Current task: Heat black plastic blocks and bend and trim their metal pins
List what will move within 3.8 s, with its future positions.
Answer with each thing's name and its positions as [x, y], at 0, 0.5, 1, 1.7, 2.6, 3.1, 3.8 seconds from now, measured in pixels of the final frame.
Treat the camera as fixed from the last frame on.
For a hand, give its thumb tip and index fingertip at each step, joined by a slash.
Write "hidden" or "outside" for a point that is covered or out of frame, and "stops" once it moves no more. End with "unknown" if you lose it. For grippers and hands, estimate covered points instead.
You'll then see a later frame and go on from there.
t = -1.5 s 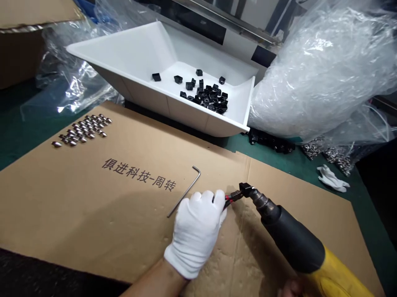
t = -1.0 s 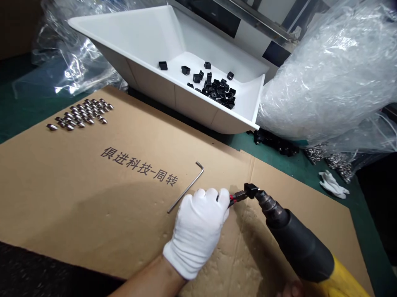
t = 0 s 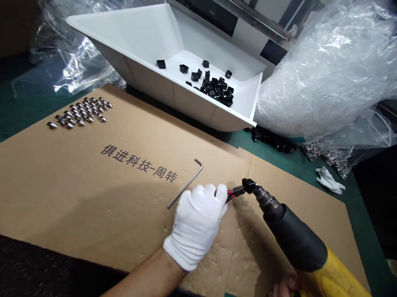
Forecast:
yellow and black heat gun: [309, 251] [318, 259] [316, 261] [314, 258] stops
right hand: [253, 181]/[249, 181] [261, 193]/[263, 194] [256, 185]/[255, 182] [247, 175]/[244, 169] [254, 188]/[247, 183] [256, 179]/[252, 172] [256, 184]/[251, 178]

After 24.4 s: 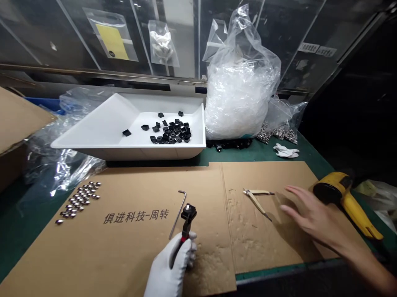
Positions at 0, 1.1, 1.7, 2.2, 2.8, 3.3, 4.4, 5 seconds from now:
red and black handled pliers: [184, 236] [149, 284] [197, 242] [203, 242] [205, 245] [209, 250] [218, 258] [219, 257]
black plastic block with metal pins: [189, 212] [158, 241] [207, 218] [213, 222] [217, 225] [217, 227] [222, 236] [221, 238]
L-shaped metal hex key: [179, 213] [175, 206] [229, 200] [241, 204] [240, 212] [240, 216] [241, 228] [231, 232]
left hand: [190, 238]/[194, 240] [157, 283]/[170, 275] [203, 248]/[204, 239] [211, 246]/[211, 251] [213, 248]/[208, 262] [216, 250]/[219, 271] [219, 260]/[228, 283] [219, 258]/[232, 282]
right hand: [287, 209]/[287, 190] [165, 219]/[176, 210] [231, 204]/[225, 199] [240, 215]/[231, 201] [238, 221]/[225, 210] [238, 225]/[223, 216] [241, 239]/[230, 224] [235, 240]/[227, 229]

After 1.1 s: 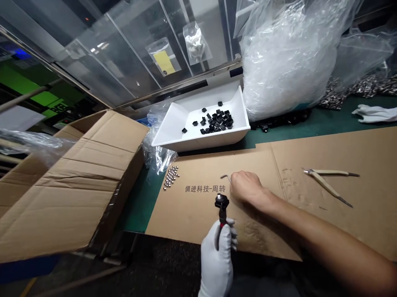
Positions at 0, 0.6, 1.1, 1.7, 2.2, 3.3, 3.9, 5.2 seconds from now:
red and black handled pliers: [221, 226] [253, 207] [259, 207] [261, 210] [265, 214] [275, 222] stops
black plastic block with metal pins: [221, 201] [259, 189] [266, 193] [270, 196] [271, 198] [277, 206] stops
L-shaped metal hex key: [229, 179] [282, 172] [297, 174] [296, 182] [296, 186] [298, 196] [288, 202] [287, 206]
left hand: [227, 226]/[234, 225] [259, 211]/[259, 206] [267, 211]/[267, 216] [269, 213]/[266, 223] [272, 214]/[278, 232] [276, 223]/[289, 244] [277, 224]/[293, 245] [279, 224]/[296, 247]
right hand: [223, 189]/[230, 183] [285, 178]/[276, 174] [297, 187]/[283, 174] [295, 192]/[278, 183] [295, 195]/[277, 187] [300, 209]/[285, 194] [293, 211]/[282, 201] [291, 217]/[292, 213]

